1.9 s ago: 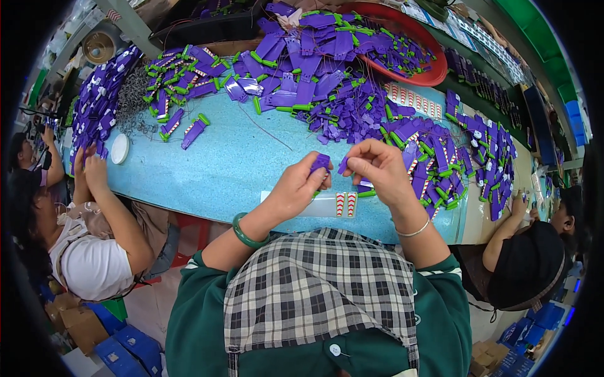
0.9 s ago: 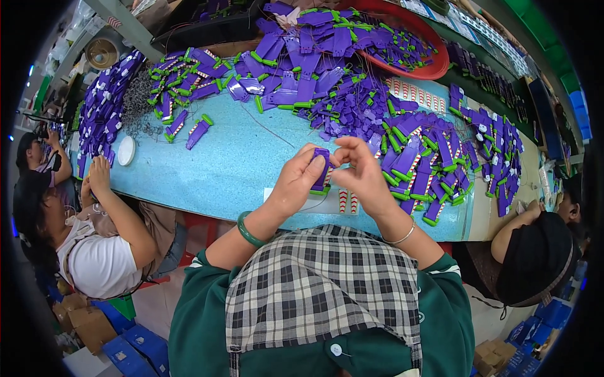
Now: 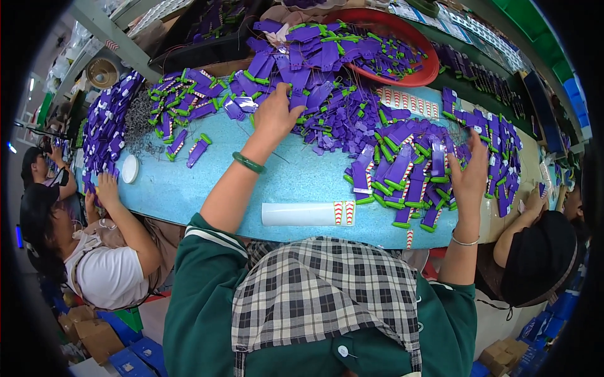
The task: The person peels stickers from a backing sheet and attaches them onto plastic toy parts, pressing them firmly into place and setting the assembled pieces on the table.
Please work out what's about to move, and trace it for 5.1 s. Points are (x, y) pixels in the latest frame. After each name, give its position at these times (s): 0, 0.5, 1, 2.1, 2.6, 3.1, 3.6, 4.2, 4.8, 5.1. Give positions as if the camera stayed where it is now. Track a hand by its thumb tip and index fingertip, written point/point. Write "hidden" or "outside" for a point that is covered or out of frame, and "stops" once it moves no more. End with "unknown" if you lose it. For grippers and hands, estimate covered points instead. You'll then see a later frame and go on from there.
purple toy part with green end: (296, 102) (260, 140) (309, 194) (308, 178) (308, 182) (309, 180) (309, 182) (309, 182) (310, 184) (314, 187)
red and white striped sticker: (349, 213) (342, 214) (336, 214) (326, 182) (325, 188) (323, 183) (325, 183) (328, 184) (327, 185) (328, 193)
left hand: (301, 109)/(287, 92) (267, 139)/(270, 132) (322, 204)/(322, 202) (312, 189)/(321, 169) (318, 202)/(324, 178) (319, 197)/(325, 178) (311, 185)/(321, 176) (314, 188)/(325, 179) (323, 197)/(327, 181) (329, 203)/(333, 188)
right hand: (454, 153)/(468, 131) (346, 209)/(343, 204) (335, 204)/(336, 199) (324, 191)/(330, 189) (325, 197)/(332, 193) (326, 188)/(334, 179) (326, 198)/(333, 195) (327, 196)/(331, 190) (327, 196)/(332, 192) (331, 191)/(341, 196)

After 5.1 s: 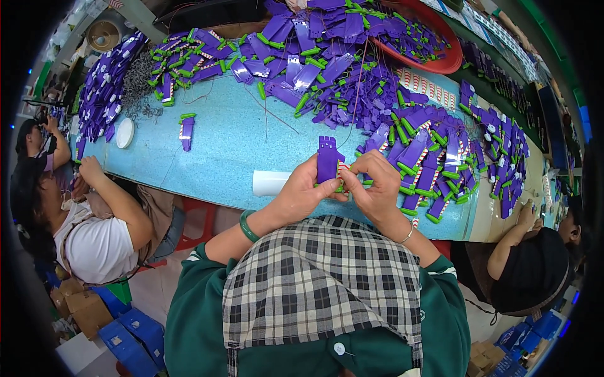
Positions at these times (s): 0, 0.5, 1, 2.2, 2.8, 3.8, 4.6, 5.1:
purple toy part with green end: (327, 162) (334, 181) (319, 173) (363, 159) (372, 151) (332, 181) (255, 138) (308, 151)
red and white striped sticker: (341, 171) (327, 182) (334, 168) hidden (385, 147) (343, 179) (266, 142) (341, 151)
left hand: (339, 181)/(345, 165) (334, 168)/(343, 188) (325, 176)/(323, 167) (354, 163)/(352, 156) (331, 121)/(331, 114) (332, 185)/(333, 174) (263, 137)/(262, 132) (311, 152)/(315, 150)
right hand: (343, 169)/(354, 175) (322, 193)/(326, 162) (359, 153)/(340, 146) (367, 167)/(371, 156) (374, 164)/(379, 136) (348, 193)/(341, 173) (352, 120)/(357, 116) (346, 149)/(343, 143)

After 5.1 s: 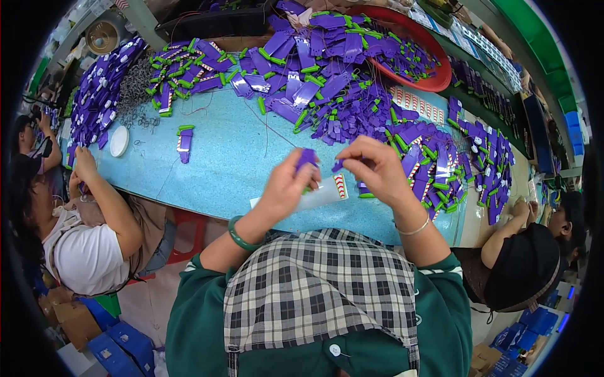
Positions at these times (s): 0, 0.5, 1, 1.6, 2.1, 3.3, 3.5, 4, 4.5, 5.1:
purple toy part with green end: (307, 166) (333, 190) (431, 185) (408, 164) stops
purple toy part with green end: (305, 94) (305, 94) (305, 94) (296, 88) (314, 176) (328, 166) (329, 166) (331, 168) (333, 173) (345, 195)
red and white striped sticker: (342, 166) (401, 176) (444, 184) hidden hidden hidden hidden hidden hidden hidden
red and white striped sticker: (341, 187) (341, 187) (341, 187) (339, 194) (337, 199) (347, 172) (348, 170) (347, 173) (349, 180) (335, 200)
white sticker backing strip: (319, 194) (319, 194) (319, 194) (309, 197) (277, 194) stops
small purple plastic clip: (338, 166) (336, 189) hidden hidden hidden hidden hidden hidden hidden hidden
left hand: (311, 167)/(315, 164) (342, 196)/(339, 195) (328, 125)/(322, 115) (280, 90)/(287, 87) (322, 177)/(320, 171) (329, 173)/(337, 161) (330, 173)/(338, 159) (329, 179)/(339, 162) (343, 191)/(348, 176) (348, 187)/(349, 212)
right hand: (346, 164)/(342, 158) (340, 188)/(347, 183) (442, 158)/(441, 158) (342, 184)/(340, 177) (339, 190)/(343, 187) (340, 182)/(344, 178) (340, 181)/(345, 178) (340, 182)/(347, 181) (346, 183)/(355, 187) (337, 190)/(333, 185)

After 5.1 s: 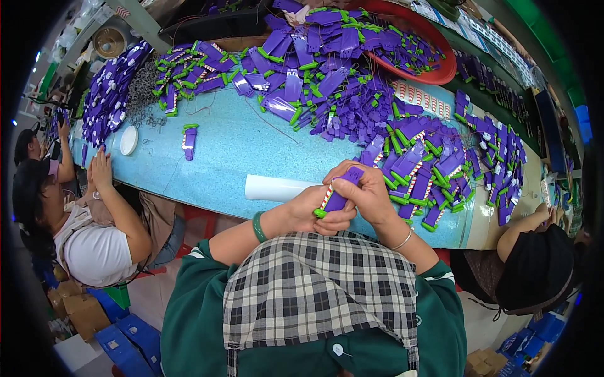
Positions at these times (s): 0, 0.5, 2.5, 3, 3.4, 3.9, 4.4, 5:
purple toy part with green end: (340, 191) (323, 183) (335, 167) (342, 186) (318, 184) (267, 158) (304, 163) (273, 143)
red and white striped sticker: (327, 196) (335, 186) (348, 163) (350, 184) (327, 183) (320, 175) (313, 167) hidden
small purple plastic clip: hidden hidden hidden hidden hidden hidden (337, 161) (390, 137)
left hand: (344, 182)/(345, 208) (318, 187)/(322, 187) (322, 176)/(322, 161) (320, 181)/(323, 172) (329, 192)/(331, 182) (280, 160)/(281, 157) (309, 152)/(314, 149) (285, 139)/(288, 136)
right hand: (333, 186)/(330, 181) (340, 169)/(334, 167) (345, 181)/(340, 161) (354, 196)/(344, 179) (338, 204)/(335, 183) (362, 149)/(365, 146) (347, 161)/(346, 156) (389, 144)/(389, 138)

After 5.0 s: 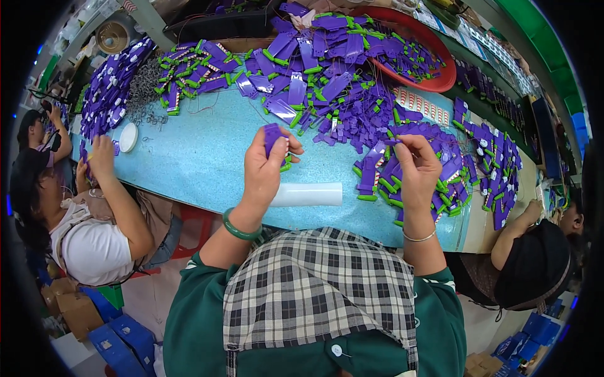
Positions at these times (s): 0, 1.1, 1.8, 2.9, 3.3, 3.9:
purple toy part with green end: (276, 145) (388, 179) (419, 158) stops
purple toy part with green end: hidden hidden (251, 102) (293, 159) (263, 166) (288, 170)
red and white striped sticker: hidden (395, 185) (428, 166) stops
white sticker backing strip: (302, 194) (302, 194) (319, 198) hidden hidden hidden
sheet of striped stickers: (423, 107) (423, 107) (423, 107) (423, 107) (408, 103) (437, 101)
left hand: (288, 142)/(292, 138) (326, 151)/(327, 150) (241, 105)/(260, 86) (299, 153)/(306, 152) (270, 162)/(274, 160) (296, 167)/(301, 165)
right hand: (391, 149)/(391, 143) (401, 153)/(400, 153) (341, 211)/(336, 202) (469, 149)/(463, 146) (427, 120)/(425, 104) (463, 116)/(462, 109)

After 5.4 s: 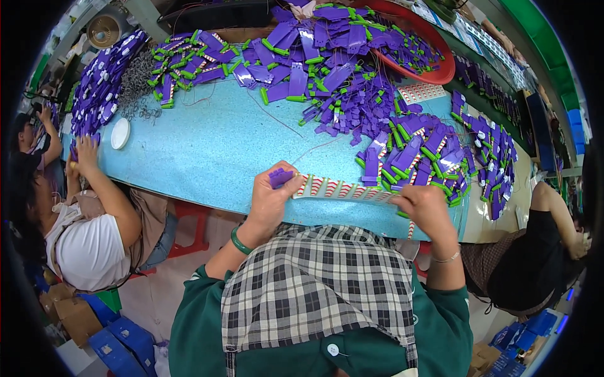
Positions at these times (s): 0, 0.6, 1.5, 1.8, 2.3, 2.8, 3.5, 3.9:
purple toy part with green end: (281, 178) (288, 183) (303, 164) (313, 158) (319, 160) (320, 164) (336, 185) (320, 182)
sheet of striped stickers: (343, 190) (392, 194) stops
red and white striped sticker: (302, 186) (309, 196) (330, 161) (342, 162) (334, 164) (335, 169) (328, 185) (334, 177)
left hand: (302, 177)/(299, 181) (303, 182)/(309, 185) (326, 174)/(325, 174) (320, 164)/(323, 150) (320, 170)/(331, 153) (332, 182)/(336, 163) (336, 179)/(341, 202) (322, 181)/(320, 174)
right hand: (395, 202)/(404, 202) (315, 187)/(317, 180) (342, 171)/(345, 155) (340, 171)/(344, 171) (330, 175)/(337, 174) (331, 177)/(339, 176) (324, 192)/(320, 178) (354, 160)/(336, 152)

